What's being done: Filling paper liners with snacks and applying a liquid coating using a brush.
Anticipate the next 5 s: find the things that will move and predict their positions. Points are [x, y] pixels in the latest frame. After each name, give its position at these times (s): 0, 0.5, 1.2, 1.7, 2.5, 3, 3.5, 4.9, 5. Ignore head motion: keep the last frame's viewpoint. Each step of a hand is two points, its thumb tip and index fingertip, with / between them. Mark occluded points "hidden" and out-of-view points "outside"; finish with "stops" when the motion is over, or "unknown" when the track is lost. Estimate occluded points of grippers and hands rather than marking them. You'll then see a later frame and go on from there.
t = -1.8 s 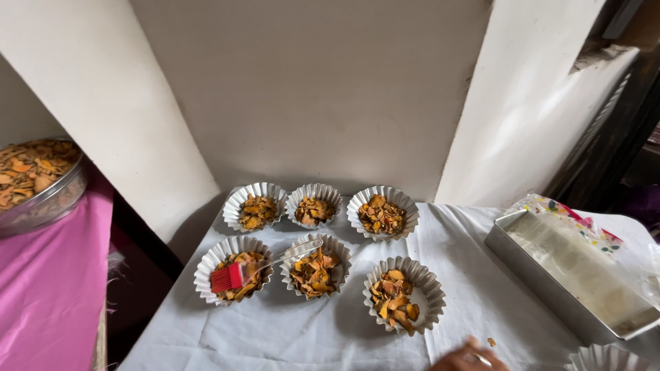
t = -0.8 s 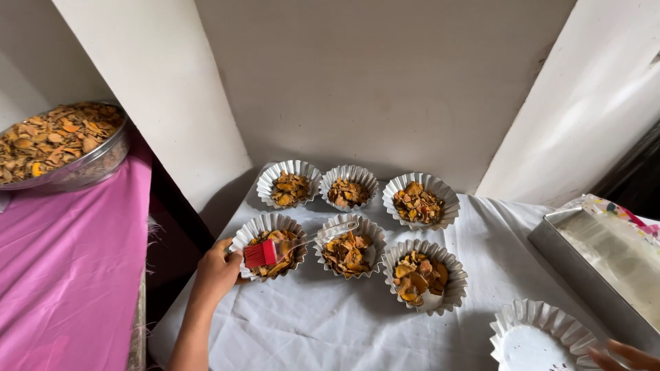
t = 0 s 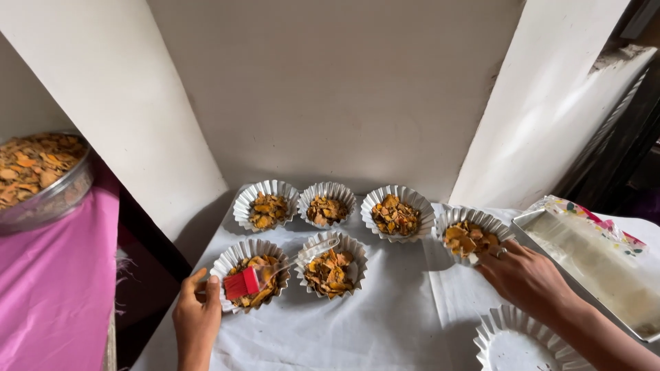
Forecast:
red silicone brush with clear handle: [273, 272] [273, 272] [273, 272] [273, 272] [279, 274] [298, 218] [353, 231] [358, 255] [359, 249]
small fluted metal cup of snacks: [471, 236] [465, 214] stops
small fluted metal cup of snacks: [331, 266] [331, 266] [345, 273] [386, 272] [391, 276] stops
large fluted metal cup: [528, 348] [528, 348] [484, 304] [471, 278] [471, 278] [481, 279] stops
left hand: [213, 280]/[206, 272] [208, 278]/[196, 271] [348, 313]/[359, 300] [382, 308]/[391, 303] [296, 277]/[291, 270] [301, 222]/[300, 222] [376, 230]/[379, 223] [378, 240]/[377, 227] [376, 236]/[374, 224]
right hand: [480, 270]/[478, 258] [460, 249]/[460, 218] [478, 351]/[488, 352] [478, 336]/[478, 316] [467, 330]/[464, 303] [437, 303]/[436, 248] [396, 268]/[394, 225] [466, 272]/[469, 272] [443, 260]/[447, 258]

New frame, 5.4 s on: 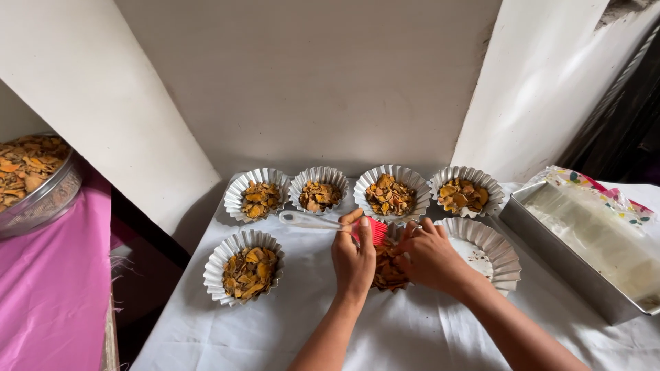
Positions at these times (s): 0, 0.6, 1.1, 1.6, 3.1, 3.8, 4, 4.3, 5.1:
red silicone brush with clear handle: [338, 226] [339, 251] [353, 241] [335, 242] [337, 232] [341, 236] [344, 235] [340, 233] [357, 239]
orange-brown dried snack slice: hidden [400, 235] [404, 229] [456, 271] [456, 271] [456, 271] [456, 271] hidden hidden
left hand: [362, 220]/[362, 212] [366, 237]/[369, 227] [376, 231]/[376, 219] [360, 227]/[359, 215] [364, 222]/[364, 215] [370, 230]/[370, 223] [371, 229]/[371, 223] [367, 225]/[369, 221] [380, 228]/[382, 220]
right hand: [399, 263]/[401, 258] [398, 239]/[395, 236] [398, 232]/[395, 235] [453, 227]/[450, 237] [392, 270]/[397, 268] [421, 244]/[429, 241] [446, 243]/[460, 247] [402, 255]/[411, 248] [411, 238]/[411, 241]

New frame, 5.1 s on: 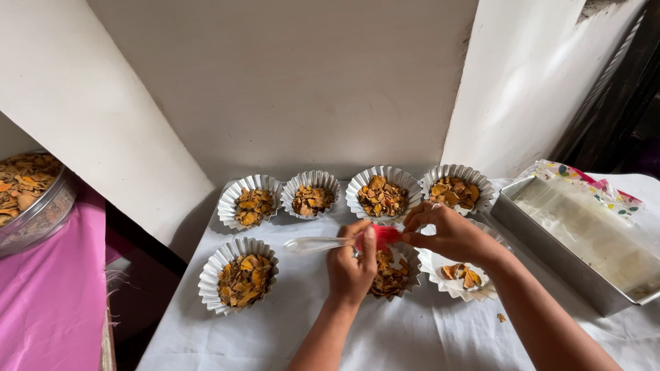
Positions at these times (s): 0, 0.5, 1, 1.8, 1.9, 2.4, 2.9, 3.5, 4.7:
red silicone brush with clear handle: [345, 242] [320, 229] [333, 231] [329, 241] [328, 241] [380, 264] [370, 268] [360, 255] [354, 254]
large fluted metal cup: [465, 261] [465, 261] [476, 261] [503, 263] stops
left hand: [368, 230]/[370, 221] [350, 223]/[351, 219] [358, 229]/[361, 228] [349, 231]/[353, 222] [350, 231]/[355, 223] [404, 257]/[407, 243] [395, 251]/[394, 236] [385, 243]/[383, 228] [381, 240]/[380, 227]
right hand: [401, 238]/[401, 240] [453, 245]/[459, 245] [440, 293]/[451, 289] [400, 266]/[398, 257] [405, 269]/[401, 265] [431, 261]/[423, 252] [467, 256]/[461, 239] [409, 265]/[421, 271] [411, 256]/[414, 251]

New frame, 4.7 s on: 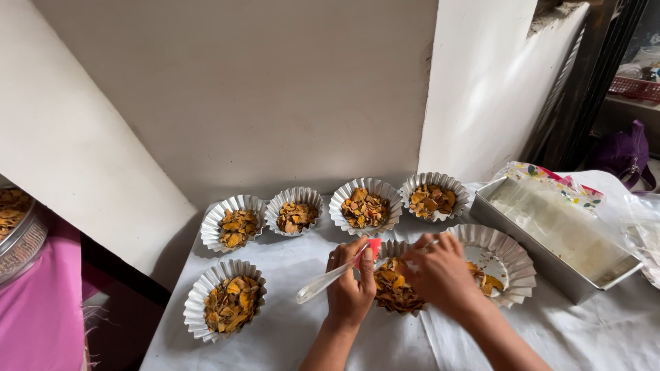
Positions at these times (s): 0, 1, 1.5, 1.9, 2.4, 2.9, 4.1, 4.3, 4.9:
red silicone brush with clear handle: [342, 269] [355, 265] [341, 265] [343, 264] [344, 276] [365, 270] [350, 267] [357, 282] [344, 265]
left hand: [368, 253]/[366, 240] [377, 257]/[377, 245] [370, 253]/[369, 242] [372, 254]/[371, 242] [369, 260]/[370, 247] [388, 263]/[390, 256] [377, 260]/[379, 250] [388, 271]/[391, 260] [371, 255]/[371, 245]
right hand: [399, 267]/[401, 261] [409, 257]/[406, 252] [411, 283]/[409, 269] [401, 287]/[403, 284] [405, 259]/[401, 264] [423, 246]/[418, 247] [414, 254]/[414, 262] [412, 253]/[413, 260] [442, 253]/[444, 252]

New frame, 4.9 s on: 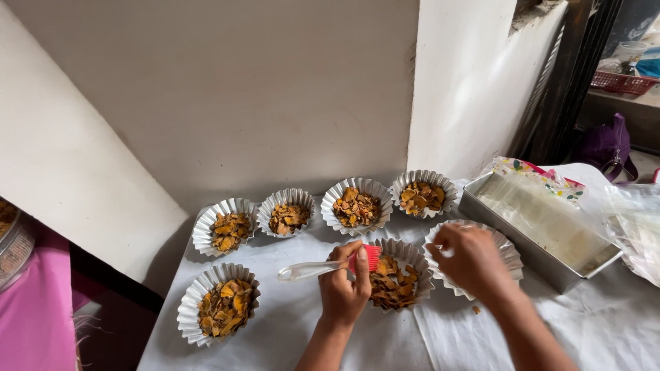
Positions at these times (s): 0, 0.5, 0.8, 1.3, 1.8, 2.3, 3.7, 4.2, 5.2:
right hand: [432, 249]/[434, 248] [387, 266]/[380, 264] [396, 249]/[387, 241] [414, 242]/[404, 233] [414, 256]/[414, 245] [391, 278]/[397, 272] [476, 262]/[468, 268] [399, 268]/[390, 272] [386, 256]/[379, 249]

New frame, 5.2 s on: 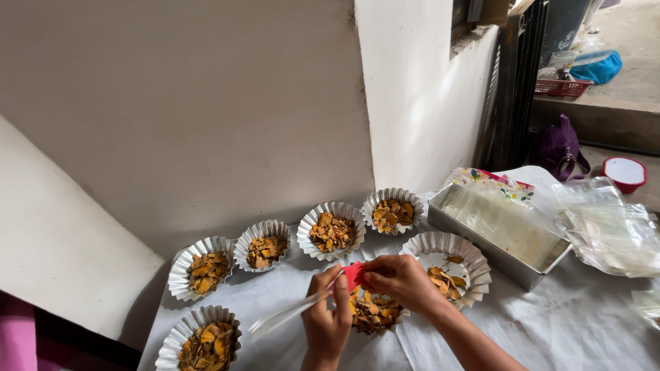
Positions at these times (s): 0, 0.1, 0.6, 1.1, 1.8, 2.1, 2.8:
red silicone brush with clear handle: [315, 298] [313, 293] [308, 289] [310, 290] [297, 300] [313, 298] [313, 300]
left hand: [342, 281]/[342, 268] [336, 277]/[335, 266] [331, 274]/[329, 264] [334, 275]/[331, 264] [319, 278]/[317, 266] [337, 280]/[336, 269] [339, 279]/[337, 268]
right hand: [363, 278]/[357, 272] [367, 275]/[361, 270] [446, 274]/[452, 275] [369, 306]/[383, 309] [366, 273]/[363, 276] [384, 262]/[378, 262] [372, 294]/[372, 297]

